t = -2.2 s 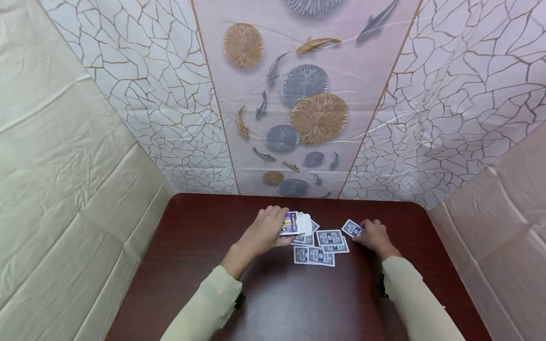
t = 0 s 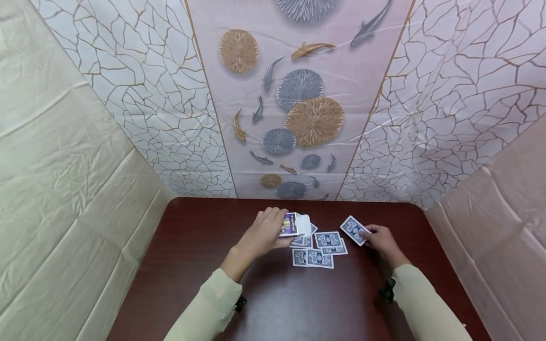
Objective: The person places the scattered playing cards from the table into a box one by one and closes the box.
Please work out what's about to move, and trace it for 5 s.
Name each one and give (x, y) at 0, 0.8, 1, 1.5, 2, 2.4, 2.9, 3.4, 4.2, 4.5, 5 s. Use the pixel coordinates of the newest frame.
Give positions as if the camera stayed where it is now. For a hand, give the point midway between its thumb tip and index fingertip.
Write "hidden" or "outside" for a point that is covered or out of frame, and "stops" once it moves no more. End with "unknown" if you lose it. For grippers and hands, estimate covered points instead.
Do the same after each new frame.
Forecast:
blue-backed playing card: (356, 230) (352, 222) (351, 220) (344, 216) (336, 214) (328, 217) (321, 220) (317, 225) stops
right hand: (365, 231) (361, 222) (360, 220) (354, 216) (346, 214) (338, 217) (331, 219) (327, 223) stops

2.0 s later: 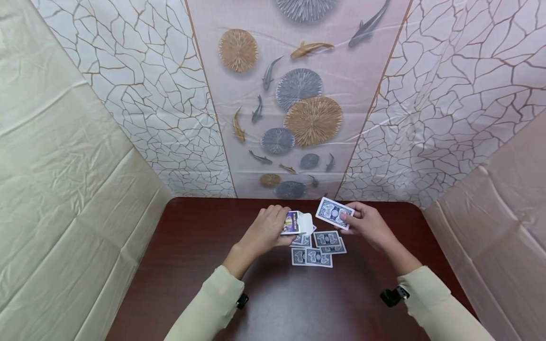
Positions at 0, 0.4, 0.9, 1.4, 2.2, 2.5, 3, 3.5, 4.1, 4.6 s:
blue-backed playing card: (334, 213) (327, 216) (319, 219) (316, 224) (317, 225) (317, 225) (315, 225) (313, 224) (310, 223) (308, 223)
right hand: (345, 213) (337, 216) (330, 218) (326, 222) (326, 224) (326, 225) (325, 222) (326, 217) (327, 218) (321, 220)

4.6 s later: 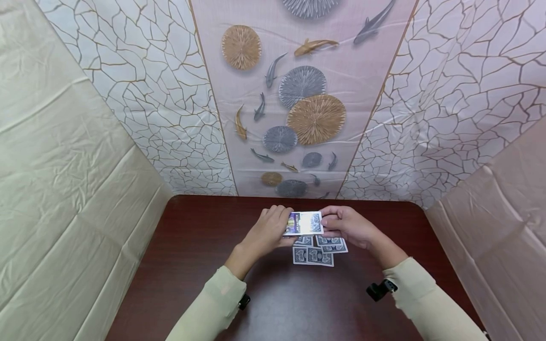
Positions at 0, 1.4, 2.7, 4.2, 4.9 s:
right hand: (324, 219) (310, 219) (326, 214) (328, 232) (331, 237)

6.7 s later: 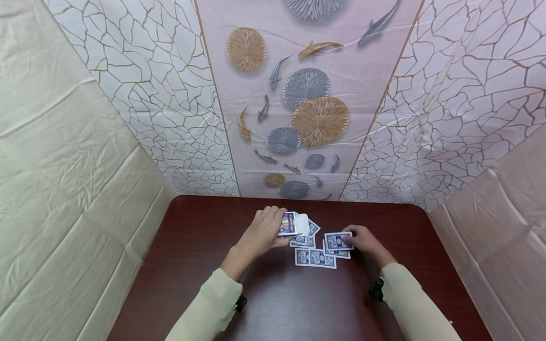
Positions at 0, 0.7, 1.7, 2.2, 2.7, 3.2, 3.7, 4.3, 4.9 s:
blue-backed playing card: (339, 241) (340, 237) (334, 221) (329, 216) (323, 214) (323, 215) (322, 218) (320, 218) (317, 217)
left hand: (293, 225) (293, 225) (295, 224) (296, 224) (298, 222) (301, 219) stops
right hand: (347, 236) (347, 232) (343, 216) (340, 212) (334, 210) (334, 211) (331, 214) (328, 214) (332, 208)

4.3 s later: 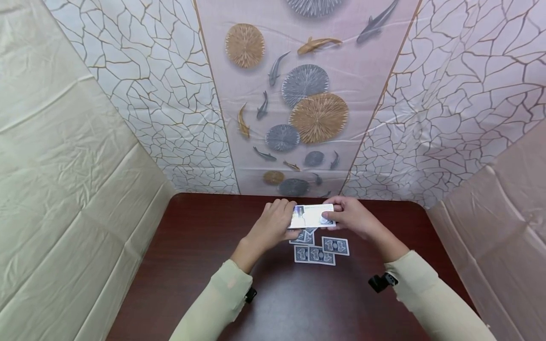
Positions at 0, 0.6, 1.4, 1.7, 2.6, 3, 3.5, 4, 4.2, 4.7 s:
blue-backed playing card: (319, 215) (316, 214) (312, 215) (312, 215) (308, 216) hidden hidden hidden hidden hidden
right hand: (327, 211) (331, 206) (325, 210) (324, 210) (316, 214) (314, 216) (317, 213) (329, 212) (331, 215) (334, 227)

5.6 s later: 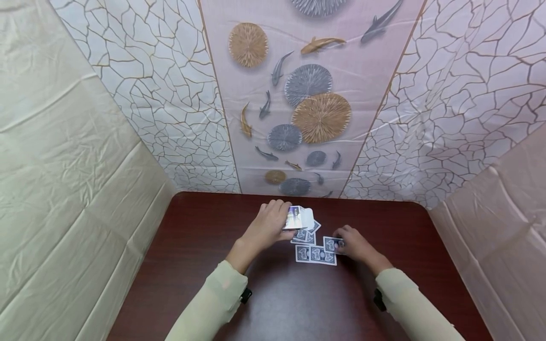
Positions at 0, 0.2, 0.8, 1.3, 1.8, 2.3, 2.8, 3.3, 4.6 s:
blue-backed playing card: (336, 246) (336, 246) (337, 246) (337, 245) (337, 247) (340, 243) (343, 238) (345, 230) (331, 215)
right hand: (339, 243) (339, 244) (341, 245) (343, 244) (348, 240) (350, 239) (353, 234) (354, 228) (343, 213)

